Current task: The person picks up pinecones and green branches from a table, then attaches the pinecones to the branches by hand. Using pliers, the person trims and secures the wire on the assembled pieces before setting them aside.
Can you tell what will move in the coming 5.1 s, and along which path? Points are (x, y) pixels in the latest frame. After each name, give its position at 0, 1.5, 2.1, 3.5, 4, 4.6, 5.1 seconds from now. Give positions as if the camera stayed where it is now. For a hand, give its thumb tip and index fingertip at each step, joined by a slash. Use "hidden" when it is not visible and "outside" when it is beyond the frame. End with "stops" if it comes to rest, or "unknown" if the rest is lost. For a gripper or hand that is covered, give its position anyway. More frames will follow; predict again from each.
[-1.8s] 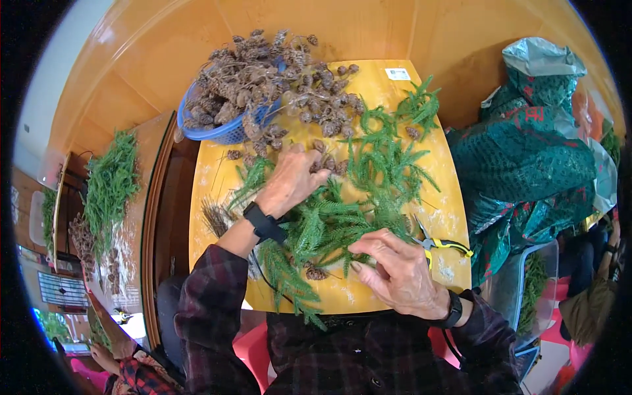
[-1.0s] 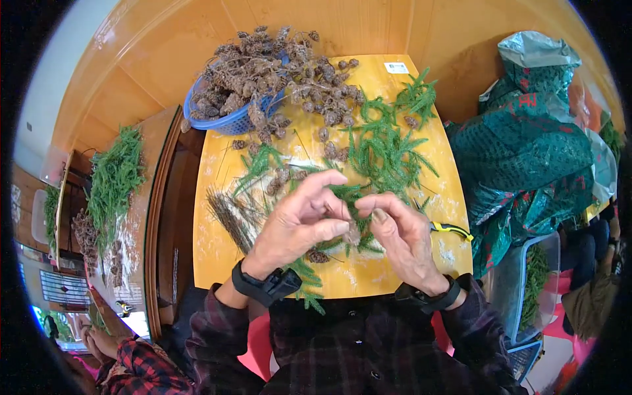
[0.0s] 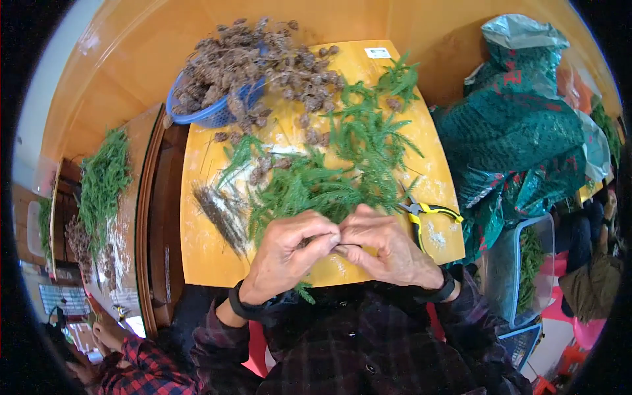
small brown pinecone with wire: hidden hidden hidden (391, 218) (378, 232) (402, 200) (385, 219)
left hand: (331, 239)/(333, 236) (363, 197)/(359, 198) (356, 208)/(362, 207) (350, 217)/(351, 202) (333, 195)/(345, 195) (334, 229)/(349, 211) (333, 225)/(350, 207)
right hand: (338, 256)/(335, 241) (402, 187)/(399, 191) (392, 209)/(386, 203) (395, 196)/(378, 204) (379, 209)/(371, 221) (414, 178)/(395, 184) (388, 199)/(377, 211)

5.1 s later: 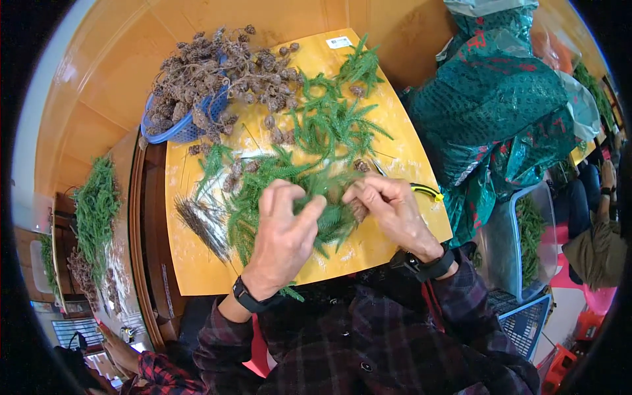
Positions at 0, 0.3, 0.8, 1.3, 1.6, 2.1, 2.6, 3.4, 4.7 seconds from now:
small brown pinecone with wire: (358, 208) (371, 201) (382, 199) (360, 221) (359, 219) hidden hidden (352, 243) (341, 258)
green fir sprig: (326, 196) (332, 195) (328, 199) (332, 201) (334, 197) (340, 191) (343, 193) (329, 231) (356, 252)
left hand: (306, 221)/(318, 201) (311, 216)/(303, 190) (310, 208)/(312, 209) (303, 195)/(326, 198) (323, 215)/(332, 205) (323, 203)/(325, 189) (327, 210)/(329, 194) (340, 238)/(344, 230) (340, 240)/(346, 239)
right hand: (358, 187)/(350, 201) (380, 173)/(360, 189) (394, 171)/(371, 181) (361, 201)/(355, 207) (361, 196)/(351, 205) (352, 215)/(350, 207) (352, 217)/(351, 211) (346, 220)/(354, 218) (349, 237)/(347, 227)

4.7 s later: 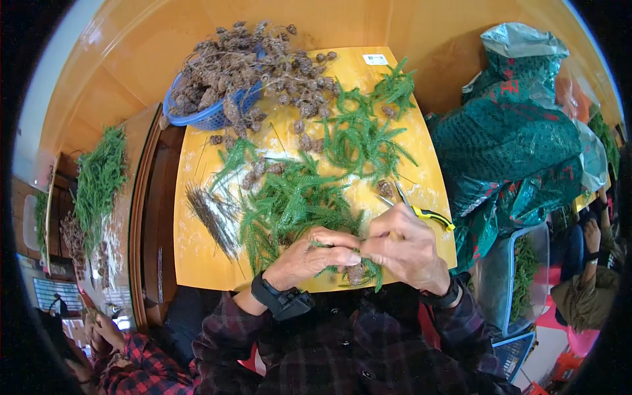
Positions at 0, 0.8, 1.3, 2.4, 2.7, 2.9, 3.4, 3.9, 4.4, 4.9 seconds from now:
small brown pinecone with wire: (354, 274) (353, 289) (355, 293) (350, 297) (350, 305) (352, 300) (359, 279) (357, 275) (356, 271) (355, 270)
green fir sprig: (369, 270) (369, 285) (368, 287) (370, 292) (371, 302) (372, 295) (372, 267) (368, 261) stops
yellow-handled needle-nose pliers: (415, 211) (415, 211) (415, 211) (415, 211) (415, 211) (415, 211) (409, 212) (411, 217) (402, 254) (400, 254)
left hand: (356, 256)/(359, 256) (356, 271)/(361, 271) (360, 283)/(362, 283) (355, 277)/(362, 277) (354, 283)/(364, 282) (357, 284)/(362, 281) (357, 263)/(357, 263) (354, 262)/(352, 259) (354, 258)/(349, 261) (354, 257)/(348, 262)
right hand: (367, 254)/(367, 245) (369, 269)/(359, 255) (363, 269)/(373, 268) (373, 248)/(370, 244) (364, 283)/(367, 269) (363, 272)/(379, 267) (399, 242)/(410, 214) (416, 242)/(423, 200) (403, 266)/(414, 248) (404, 264)/(411, 247)

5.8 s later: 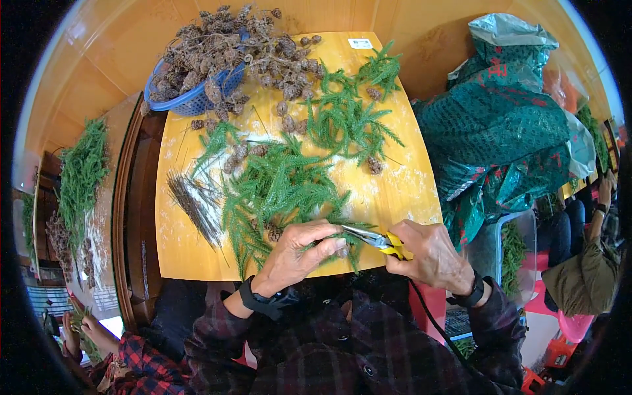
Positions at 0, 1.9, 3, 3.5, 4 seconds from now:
green fir sprig: (352, 244) (355, 242) (356, 227) hidden hidden
yellow-handled needle-nose pliers: (388, 243) (415, 193) (397, 193) stops
left hand: (342, 244)/(342, 241) (336, 245)/(340, 238) (327, 251)/(333, 233) (338, 256)/(348, 249) (330, 244)/(340, 250)
right hand: (390, 254)/(396, 236) (410, 208)/(423, 203) (387, 244)/(395, 227) (523, 243)/(530, 243) (371, 142)/(366, 137)

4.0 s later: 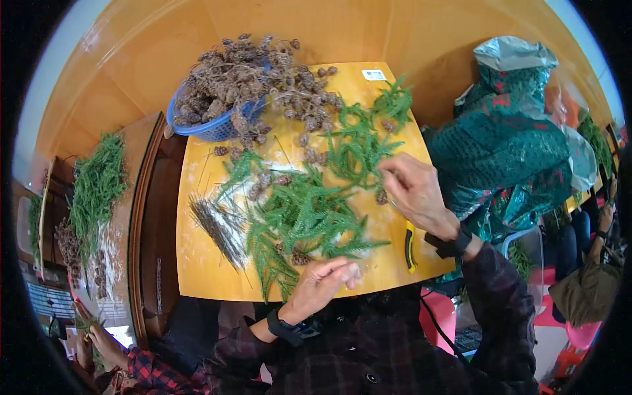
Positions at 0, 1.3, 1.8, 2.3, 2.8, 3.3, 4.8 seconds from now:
small brown pinecone with wire: (310, 155) (358, 242) (370, 250) (382, 257) (390, 220) (379, 241) (387, 230)
green fir sprig: hidden hidden hidden hidden (355, 212) (352, 198) (372, 207)
left hand: (350, 267)/(359, 273) (326, 245)/(340, 237) (341, 275)/(343, 270) (336, 260)/(336, 256) (334, 212)/(337, 195) (336, 195)/(327, 189) (350, 226)/(351, 218)
right hand: (389, 174)/(384, 169) (373, 234)/(366, 226) (353, 278)/(356, 271) (376, 239)/(377, 251) (394, 186)/(388, 198) (375, 220)/(369, 232) (388, 220)/(383, 219)

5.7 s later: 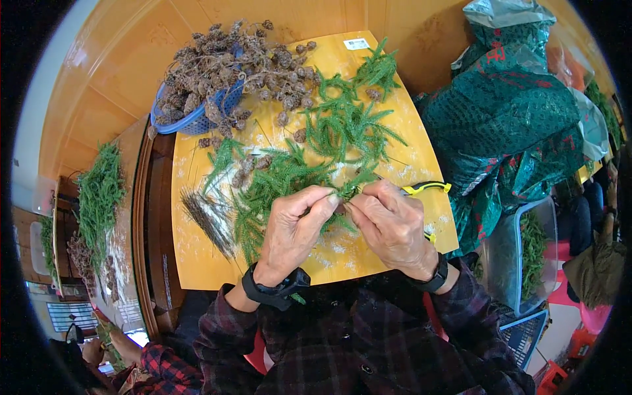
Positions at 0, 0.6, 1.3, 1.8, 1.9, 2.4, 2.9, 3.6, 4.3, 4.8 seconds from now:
green fir sprig: (354, 185) (344, 204) (339, 221) (358, 218) (354, 218) (349, 221) (340, 224) (334, 224) (341, 226) (331, 229)
left hand: (329, 200)/(333, 198) (333, 215)/(339, 204) (343, 228)/(349, 222) (346, 231)/(350, 221) (345, 230)/(347, 219) (343, 229)/(345, 218) (347, 234)/(348, 222) (342, 230)/(343, 222) (344, 236)/(347, 221) (342, 232)/(340, 225)
right hand: (355, 206)/(357, 202) (348, 216)/(349, 212) (347, 214)/(358, 204) (369, 191)/(372, 193) (364, 198)/(370, 201) (357, 213)/(363, 213) (353, 212)/(357, 212) (351, 218)/(353, 210) (352, 211)/(358, 214) (342, 216)/(352, 213)

